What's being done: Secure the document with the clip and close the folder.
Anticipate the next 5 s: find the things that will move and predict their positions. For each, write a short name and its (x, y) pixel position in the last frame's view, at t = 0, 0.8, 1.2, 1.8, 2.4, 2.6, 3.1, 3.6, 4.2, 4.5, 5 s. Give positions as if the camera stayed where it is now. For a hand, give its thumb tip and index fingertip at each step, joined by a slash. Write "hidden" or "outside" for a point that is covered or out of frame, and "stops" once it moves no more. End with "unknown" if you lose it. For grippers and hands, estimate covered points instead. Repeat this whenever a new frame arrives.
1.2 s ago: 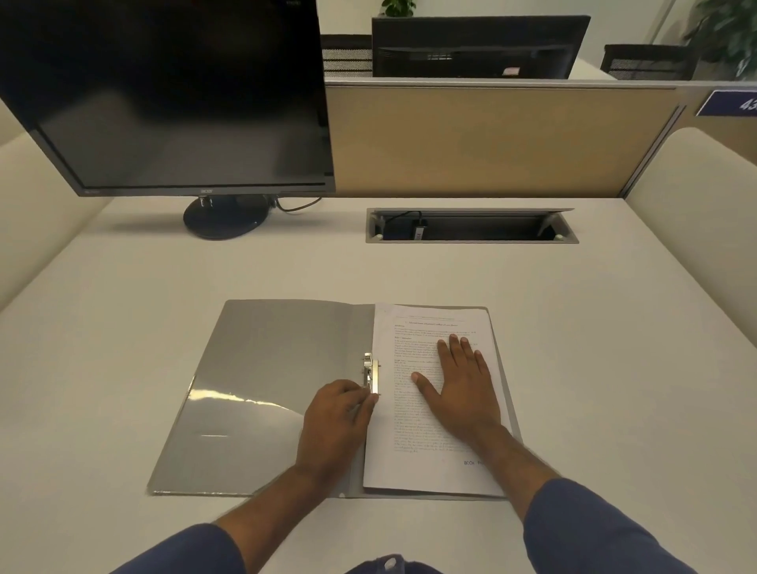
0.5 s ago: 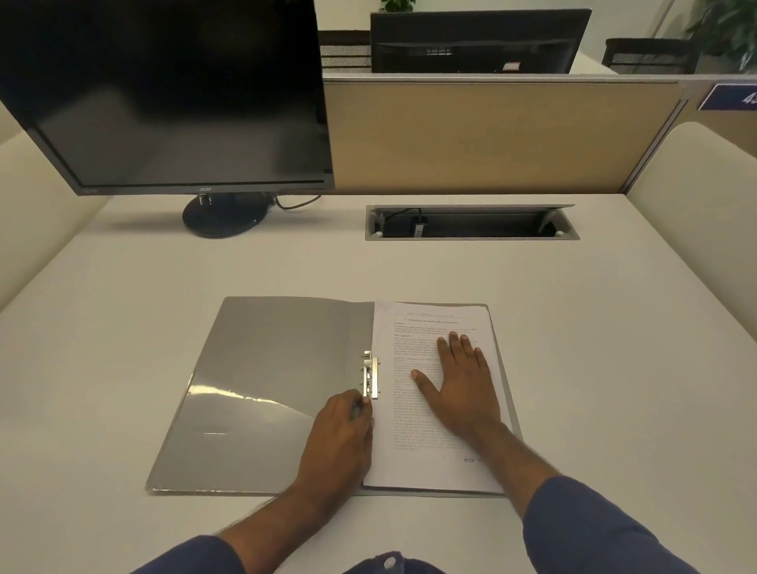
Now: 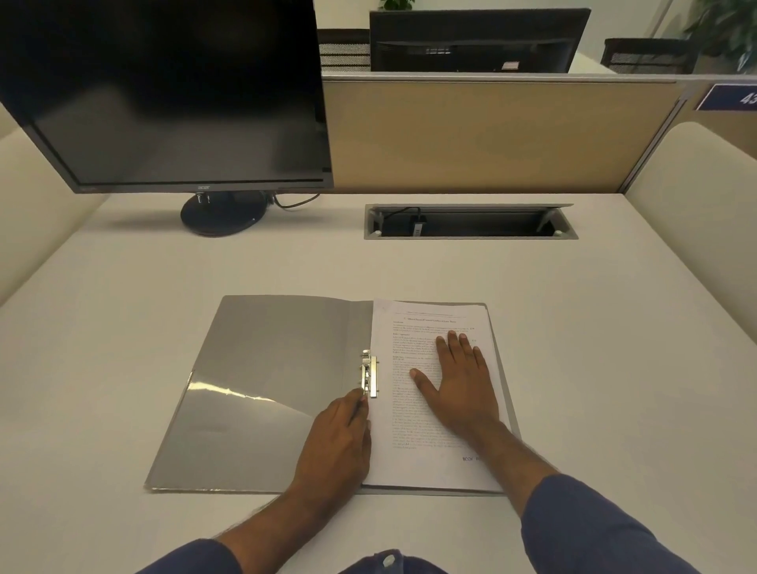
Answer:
gray clip folder: (348, 394) (348, 394) (348, 394) (353, 392) (370, 389) (404, 389) (437, 373) (464, 378) (453, 387) (454, 383) (450, 363)
left hand: (371, 426)/(364, 409) (294, 385)/(273, 372) (271, 375)/(232, 368) (259, 367)/(205, 353) (269, 298)/(298, 276) (341, 276)/(335, 238) (428, 315)/(427, 303) (419, 383)/(385, 357) (420, 421)/(374, 384) (418, 417)/(405, 412) (406, 404)/(399, 381)
right hand: (418, 368)/(443, 334) (417, 368)/(443, 335) (399, 396)/(424, 360) (419, 388)/(442, 351) (415, 364)/(451, 331) (414, 333)/(441, 307) (474, 294)/(454, 294) (523, 368)/(550, 350) (489, 417)/(533, 382) (491, 415)/(532, 383) (496, 393)/(536, 377)

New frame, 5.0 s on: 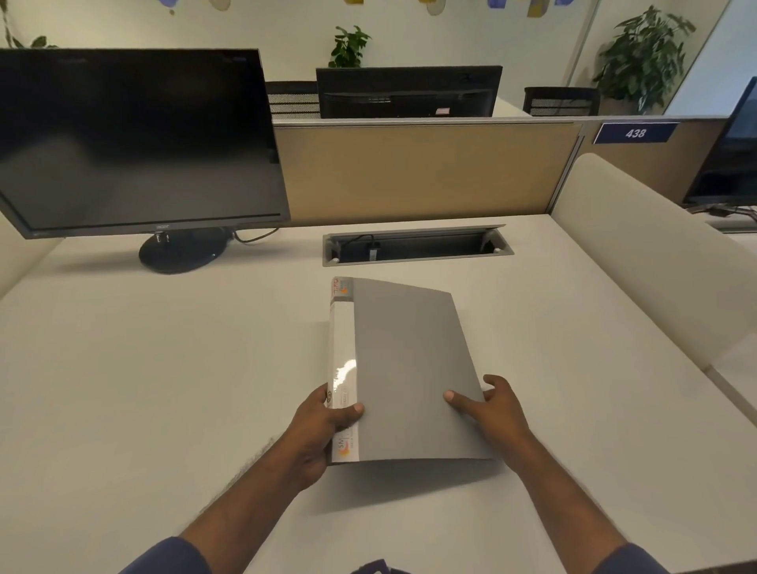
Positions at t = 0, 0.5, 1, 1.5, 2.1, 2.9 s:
gray clip folder: (405, 370) (376, 342) (316, 320) (273, 305) (241, 293) (259, 291)
left hand: (364, 411)/(357, 391) (324, 393)/(321, 367) (261, 368)/(258, 349) (220, 346)/(220, 333) (190, 324)/(189, 320) (214, 311)/(210, 312)
right hand: (445, 392)/(482, 376) (425, 367)/(424, 360) (365, 338)/(370, 331) (320, 318)/(328, 310) (284, 304)/(294, 299) (295, 301)/(307, 299)

